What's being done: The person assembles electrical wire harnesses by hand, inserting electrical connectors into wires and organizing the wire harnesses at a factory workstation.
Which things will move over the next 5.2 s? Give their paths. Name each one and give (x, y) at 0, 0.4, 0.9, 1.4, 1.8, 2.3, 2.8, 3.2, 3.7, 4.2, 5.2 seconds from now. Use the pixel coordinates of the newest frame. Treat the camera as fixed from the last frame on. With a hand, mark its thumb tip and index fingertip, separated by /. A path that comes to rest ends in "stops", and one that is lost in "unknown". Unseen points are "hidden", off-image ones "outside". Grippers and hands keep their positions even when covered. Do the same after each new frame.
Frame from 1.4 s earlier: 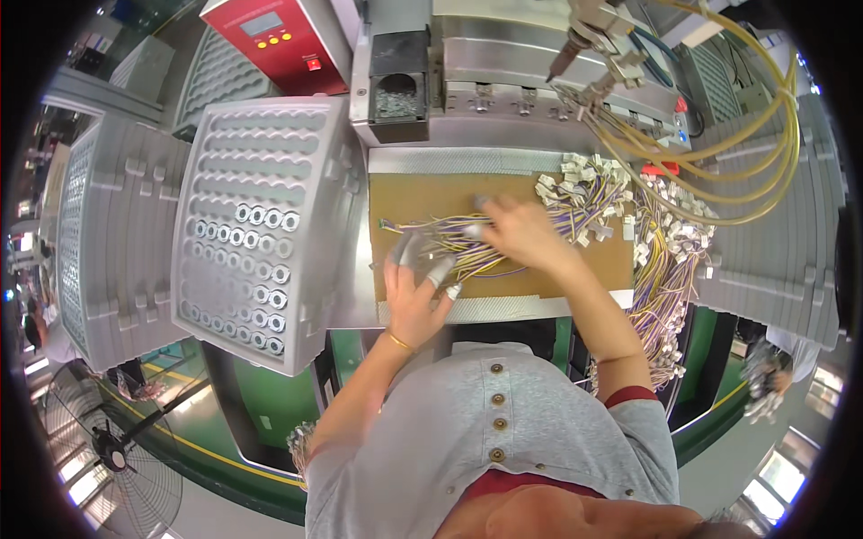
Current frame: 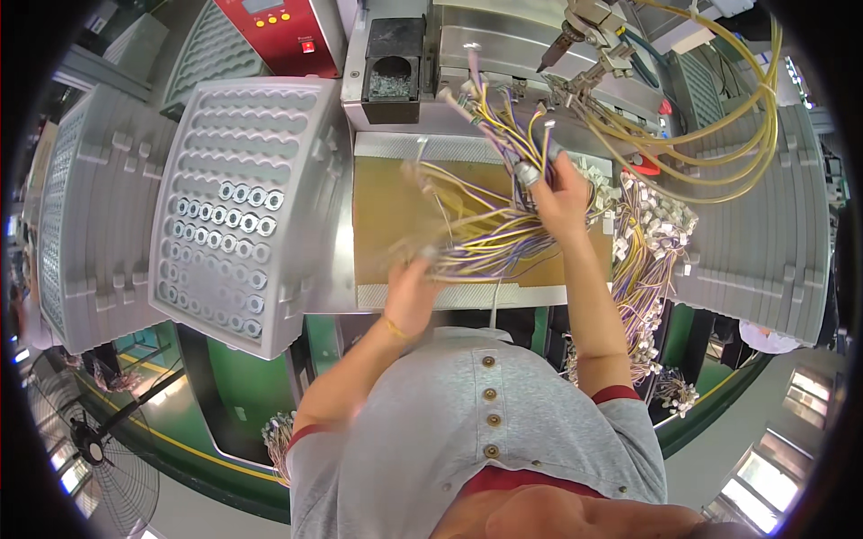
bundle of yellow and purple wires with white connectors: (519, 216) (494, 225) (509, 239) stops
single yellow and purple wire harness: hidden hidden (486, 199) (508, 202) (487, 211) (523, 188) (510, 208) (525, 211) (530, 208) (533, 209) (587, 169)
small round metal component: (225, 191) (225, 191) (225, 191) (225, 191) (225, 191) (224, 196) (437, 198) (469, 203) (480, 207) (480, 207) (570, 123)
left hand: (429, 253)/(436, 238) (373, 276)/(362, 252) (415, 271)/(412, 263) (386, 212)/(392, 190) (419, 213)/(426, 182) (218, 205)/(202, 193) (431, 217)/(427, 180) (458, 227)/(454, 184) (464, 225)/(469, 184) (468, 225)/(463, 186) (458, 221)/(474, 201)
right hand: (517, 183)/(528, 179) (495, 194)/(496, 176) (467, 205)/(466, 192) (477, 205)/(470, 184) (470, 219)/(465, 207) (499, 191)/(490, 186) (473, 207)/(471, 198) (488, 212)/(494, 210) (498, 213)/(508, 210) (500, 215)/(507, 212) (571, 137)/(572, 148)

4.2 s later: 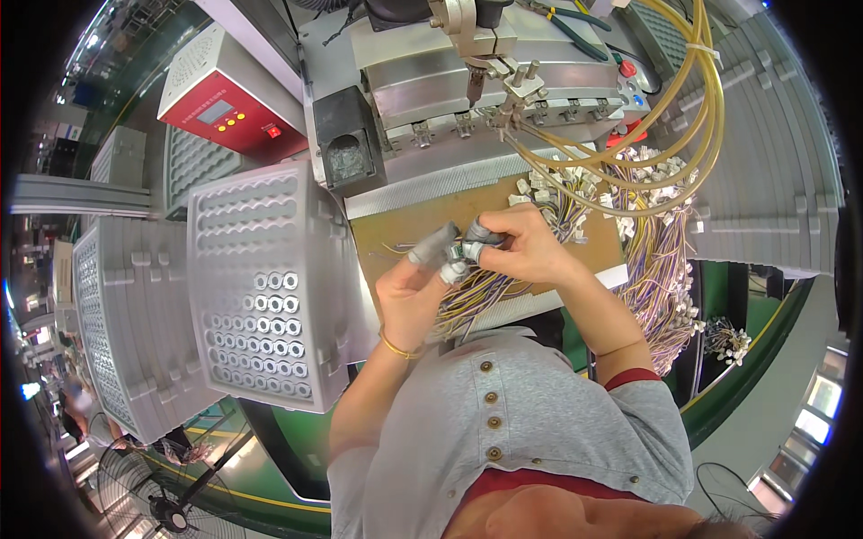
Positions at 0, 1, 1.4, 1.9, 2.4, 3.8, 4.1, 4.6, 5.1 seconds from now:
single yellow and purple wire harness: (502, 243) (551, 180) (510, 159) stops
single yellow and purple wire harness: hidden hidden hidden hidden (460, 234) (480, 247) (481, 249) (482, 242) (570, 165)
small round metal component: (457, 251) (524, 136) (507, 125) (506, 121) hidden hidden hidden hidden hidden
small round metal component: (260, 282) (260, 282) (260, 282) (260, 282) (260, 282) (420, 258) (432, 259) (444, 241) (550, 130)
left hand: (455, 266)/(441, 231) (456, 253)/(464, 232) (435, 248)/(446, 241) (398, 273)/(400, 252) (390, 279)/(379, 248) (417, 271)/(408, 236) (429, 277)/(420, 242) (426, 248)/(436, 229) (406, 208)/(403, 183)
right hand: (480, 249)/(487, 244) (532, 146)/(536, 157) (521, 124)/(509, 128) (457, 228)/(450, 215) (441, 247)/(429, 223) (446, 258)/(447, 249) (452, 257)/(454, 250) (452, 250)/(444, 242) (561, 134)/(567, 151)

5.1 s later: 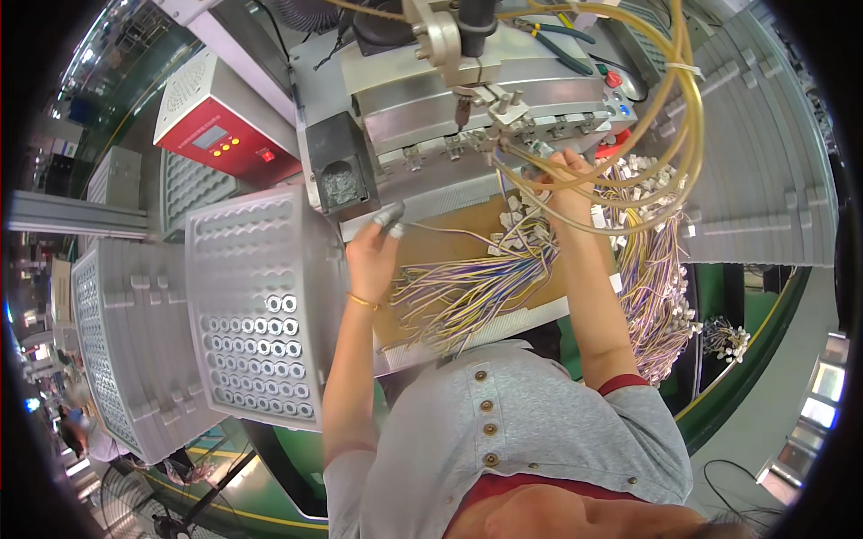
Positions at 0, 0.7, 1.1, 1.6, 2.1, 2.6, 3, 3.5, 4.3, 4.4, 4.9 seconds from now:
single yellow and purple wire harness: (557, 182) (533, 167) stops
single yellow and purple wire harness: hidden hidden (452, 260) (486, 256) (485, 261) (477, 265) (472, 271) (477, 286) (472, 297) (473, 299) (478, 273)
small round metal component: (274, 303) (274, 303) (274, 303) (274, 297) (277, 297) (408, 281) (426, 284) (430, 291) (433, 293) (433, 293) (442, 293)
left hand: (399, 230)/(395, 207) (380, 249)/(373, 227) (385, 263)/(377, 240) (295, 295)/(275, 280) (292, 304)/(273, 286) (413, 301)/(384, 254) (435, 304)/(397, 251) (438, 307)/(409, 257) (436, 307)/(414, 260) (439, 303)/(417, 261) (441, 311)/(429, 284)
right hand: (548, 151)/(554, 167) (438, 248)/(436, 234) (439, 267)/(439, 258) (458, 269)/(462, 264) (457, 272)/(463, 267) (454, 275)/(443, 261) (450, 290)/(435, 270) (463, 293)/(465, 277) (467, 306)/(475, 286) (468, 307)/(478, 288) (457, 289)/(451, 268)

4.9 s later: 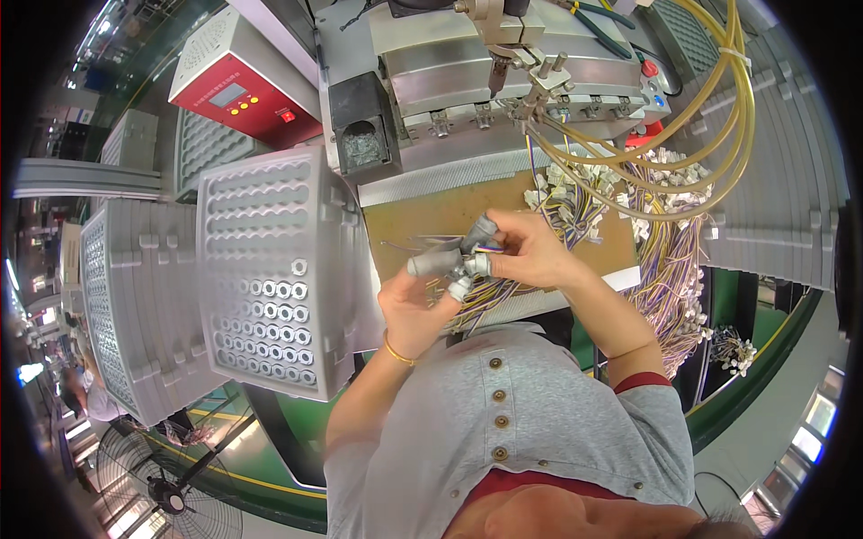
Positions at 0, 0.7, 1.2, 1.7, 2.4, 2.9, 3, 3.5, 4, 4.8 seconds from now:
single yellow and purple wire harness: (502, 248) (521, 246) (530, 250) (568, 224) (612, 162) (613, 165) (613, 167) (613, 153) (603, 140) (603, 140)
small round metal component: (461, 265) (462, 248) (485, 246) (526, 219) (597, 124) (597, 127) (596, 128) (599, 115) (596, 107) hidden
left hand: (459, 285)/(450, 255) (458, 264)/(447, 224) (476, 267)/(469, 238) (516, 231)/(524, 198) (484, 240)/(485, 218) (525, 163)/(520, 160) (522, 167)/(519, 156) (474, 243)/(483, 227) (460, 290)/(463, 274) (396, 294)/(400, 276)
right hand: (478, 263)/(473, 241) (495, 251)/(499, 246) (498, 260)/(513, 254) (527, 226)/(516, 215) (606, 138)/(599, 138) (606, 140)/(606, 145) (608, 134)/(603, 140) (609, 116)/(600, 125) (474, 232)/(464, 206) (456, 289)/(443, 279)

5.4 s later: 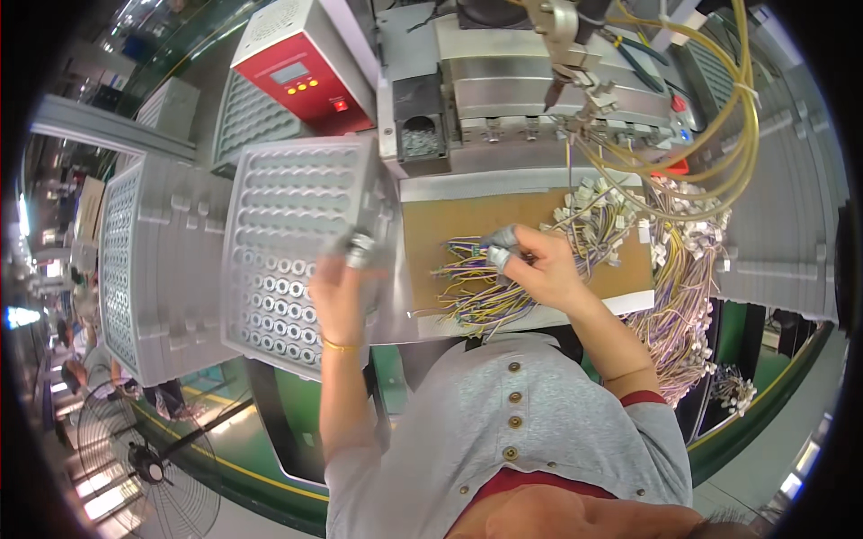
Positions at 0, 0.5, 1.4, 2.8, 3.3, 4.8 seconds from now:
single yellow and purple wire harness: (526, 257) (540, 263) (553, 261) (655, 194) (647, 182) hidden
small round metal component: (359, 243) (490, 259) (510, 258) (655, 157) (649, 148) hidden
left hand: (367, 255)/(360, 235) (487, 274)/(479, 234) (504, 275)/(502, 240) (502, 245)/(514, 232) (493, 257)/(505, 241) (309, 248)/(297, 240)
right hand: (498, 257)/(498, 249) (513, 258)/(517, 255) (526, 263)/(532, 259) (657, 164)/(652, 167) (659, 156)/(650, 154) (475, 238)/(470, 235)

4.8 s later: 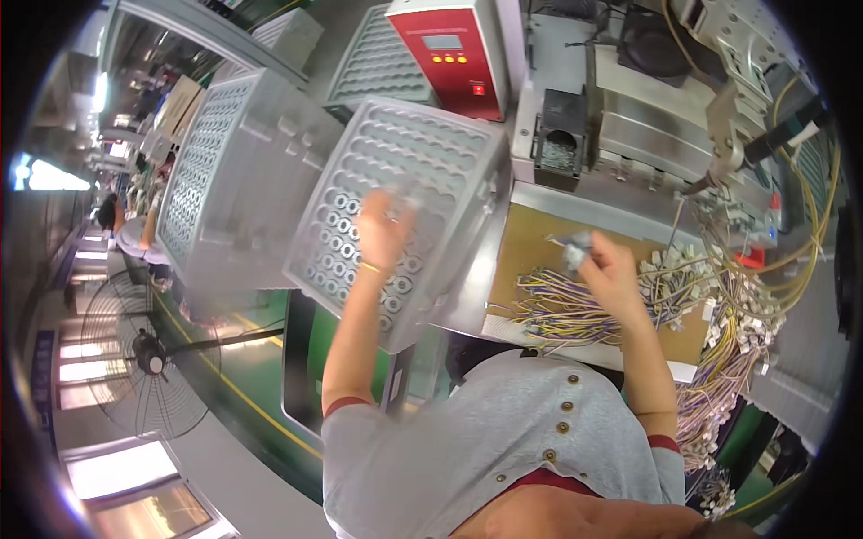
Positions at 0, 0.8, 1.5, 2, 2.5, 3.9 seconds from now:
single yellow and purple wire harness: (593, 257) (596, 274) (600, 279) (596, 278) (597, 279) (623, 228)
small round metal component: (407, 205) (547, 256) (574, 263) (574, 263) (580, 267) (617, 178)
left hand: (406, 213)/(397, 201) (541, 266)/(541, 235) (555, 279)/(564, 245) (555, 272)/(561, 252) (561, 274)/(569, 252) (535, 240)/(541, 231)
right hand: (571, 259)/(567, 254) (570, 265)/(572, 262) (582, 275)/(599, 276) (574, 282)/(582, 278) (581, 280)/(588, 278) (623, 183)/(616, 184)

